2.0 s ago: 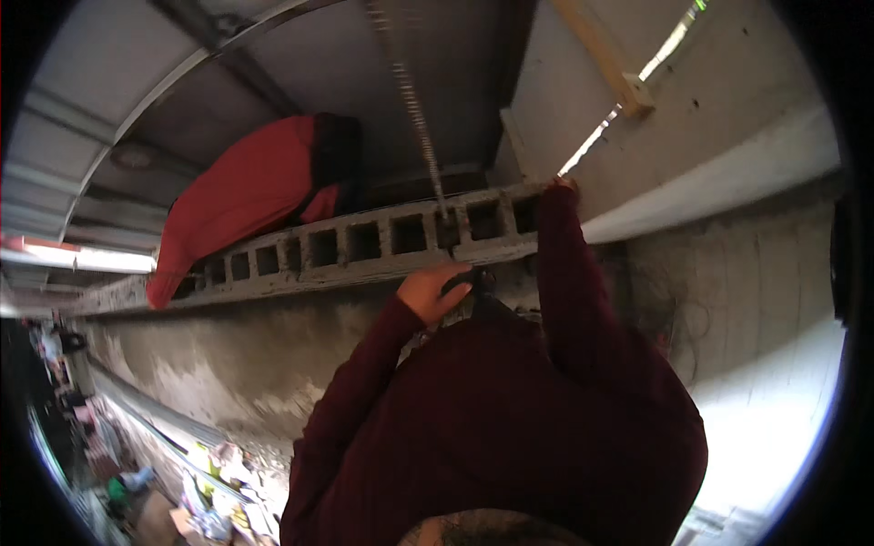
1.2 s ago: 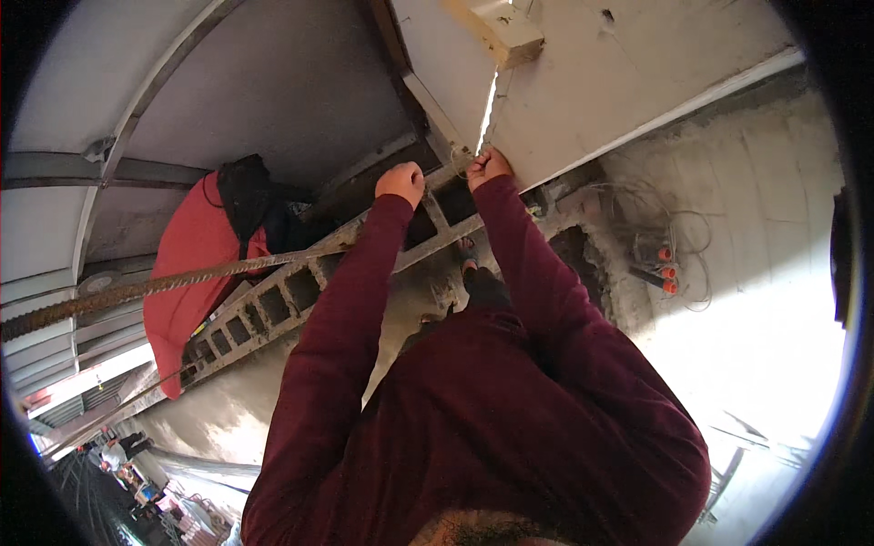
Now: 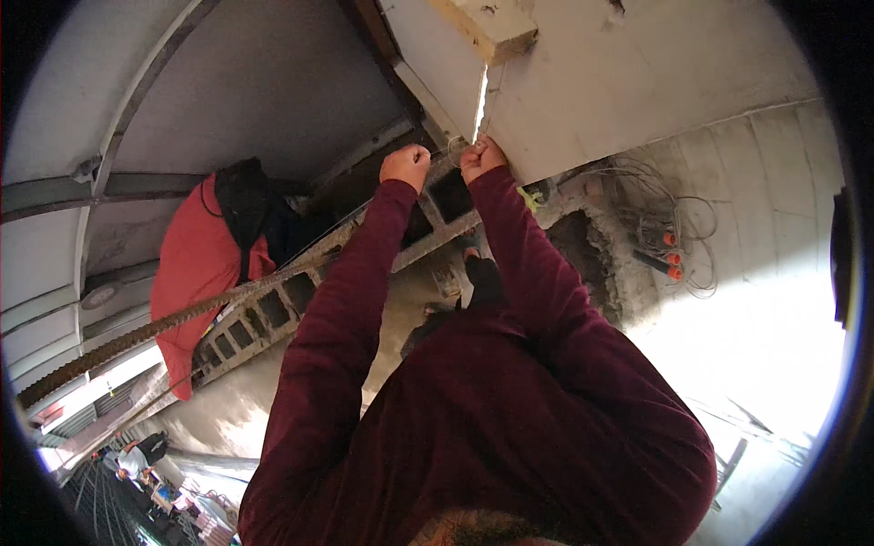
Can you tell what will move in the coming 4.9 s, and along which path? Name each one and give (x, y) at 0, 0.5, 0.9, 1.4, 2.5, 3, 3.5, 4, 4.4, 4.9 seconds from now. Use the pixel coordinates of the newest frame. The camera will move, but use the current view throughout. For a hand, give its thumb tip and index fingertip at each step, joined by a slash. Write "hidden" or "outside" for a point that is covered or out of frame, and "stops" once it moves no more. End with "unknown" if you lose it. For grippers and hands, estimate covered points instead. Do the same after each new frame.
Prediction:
thin mason's string line: (445, 152) (450, 150) (448, 149) (448, 147) (470, 147) (471, 143) (476, 138) (488, 138) (493, 131) (487, 129)
left hand: (424, 153)/(423, 154) (433, 154)/(430, 154) (428, 149)/(428, 149) (432, 149)/(431, 150) (466, 138)/(464, 137) (471, 138)/(470, 138) (482, 134)/(485, 138) stops

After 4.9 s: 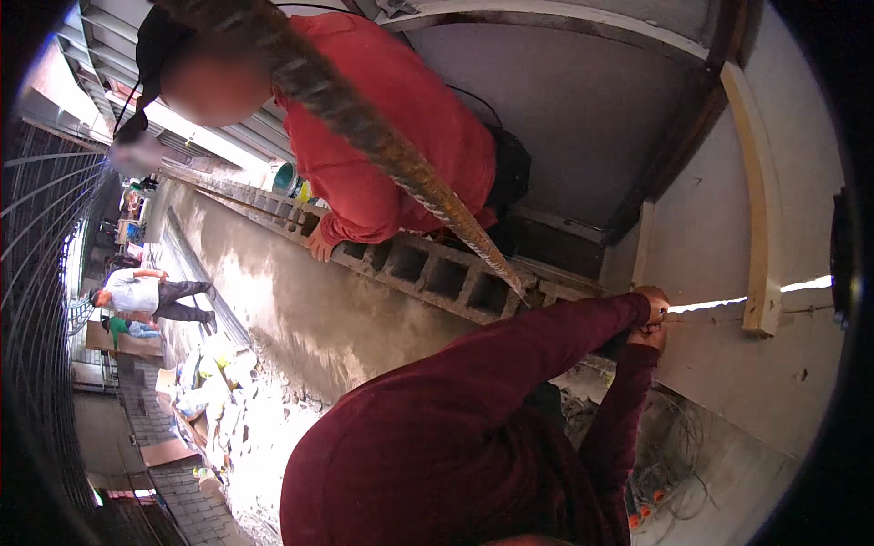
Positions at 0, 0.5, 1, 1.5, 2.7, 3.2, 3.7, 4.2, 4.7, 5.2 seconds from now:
thin mason's string line: (662, 317) (664, 319) (648, 315) (630, 310) (642, 303) (641, 304) (639, 306) (644, 306) (641, 309) (633, 306)
left hand: (657, 318)/(659, 318) (659, 318)/(662, 318) (651, 320)/(653, 316) (613, 301)/(613, 298) (614, 295)/(613, 295) (618, 295)/(617, 296) (616, 302)/(616, 302) (618, 302)/(617, 303) (620, 305)/(617, 307) (611, 299)/(607, 299)
right hand: (665, 315)/(657, 323) (650, 317)/(649, 313) (640, 323)/(644, 317) (643, 353)/(646, 342) (669, 309)/(668, 314) (670, 316)/(669, 320) (671, 315)/(670, 318) (674, 315)/(672, 320) (669, 317)/(669, 321) (639, 322)/(645, 316)

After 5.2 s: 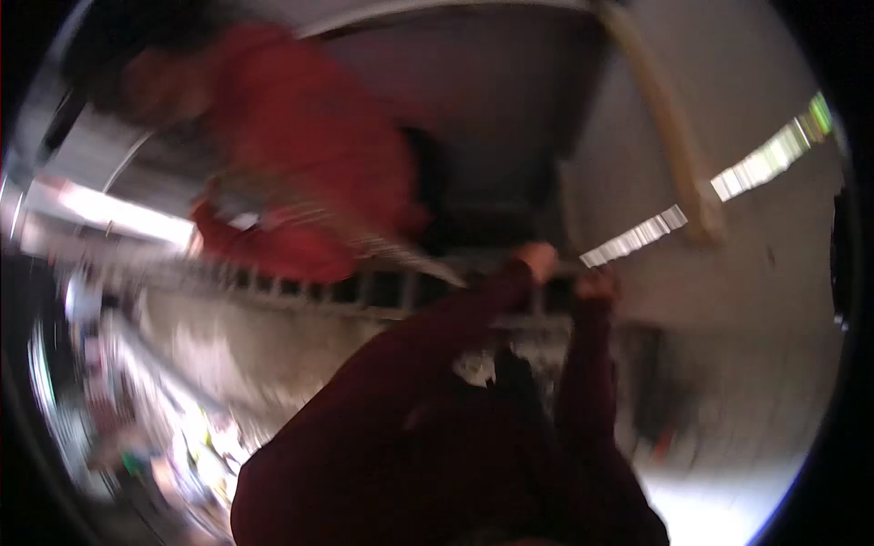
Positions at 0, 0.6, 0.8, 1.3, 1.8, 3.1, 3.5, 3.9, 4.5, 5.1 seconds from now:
right hand: (585, 275)/(589, 267) (598, 264)/(596, 266) (601, 264)/(598, 267) (597, 277)/(596, 273) (599, 266)/(596, 265) (602, 265)/(599, 267) (605, 264)/(601, 268) (605, 264)/(598, 266) (602, 265)/(600, 269) (596, 300)/(595, 297)

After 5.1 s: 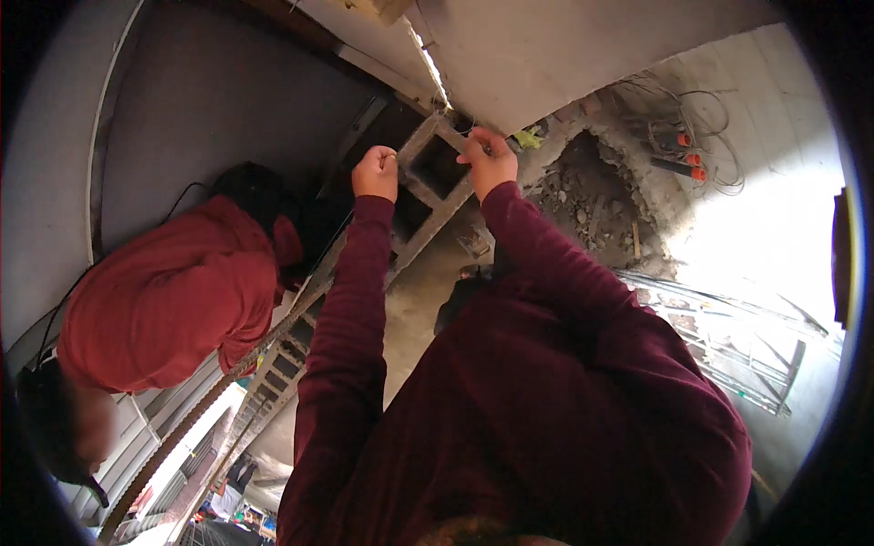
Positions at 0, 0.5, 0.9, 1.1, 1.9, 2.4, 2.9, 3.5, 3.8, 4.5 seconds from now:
right hand: (471, 136)/(471, 130) (458, 110)/(458, 114) (496, 149)/(490, 155) (504, 187)/(512, 171) (465, 91)/(461, 98) (469, 88)/(463, 97) (464, 86)/(459, 93) (479, 92)/(467, 103) (480, 91)/(465, 103) (470, 92)/(466, 99)

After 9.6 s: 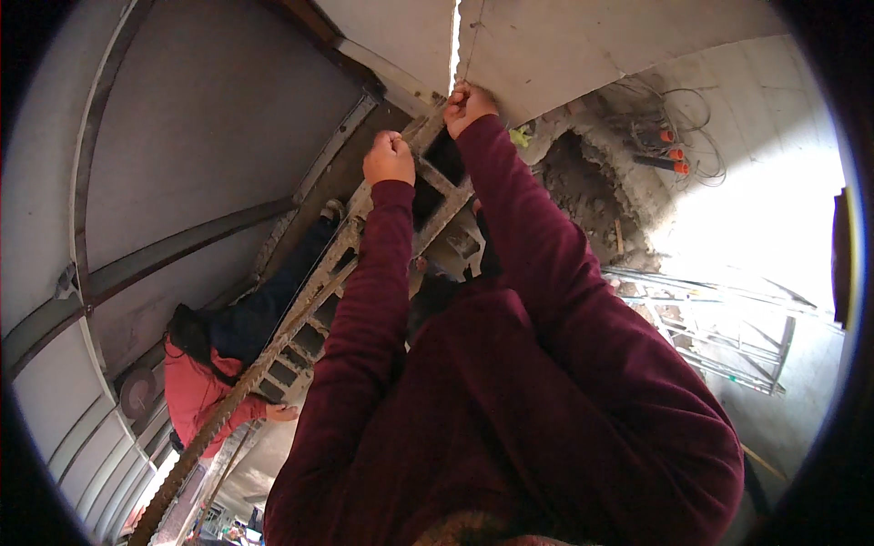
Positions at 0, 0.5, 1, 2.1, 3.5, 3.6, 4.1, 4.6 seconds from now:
thin mason's string line: (422, 121) (420, 121) (421, 122) (417, 120) (415, 177) (406, 179) (434, 160) (431, 160)
right hand: (464, 83)/(464, 85) (462, 81)/(462, 84) (463, 88)/(462, 92) (457, 93)/(460, 97) (431, 157)/(424, 157) (435, 157)/(432, 161) (447, 121)/(443, 123) (445, 116)/(425, 110)

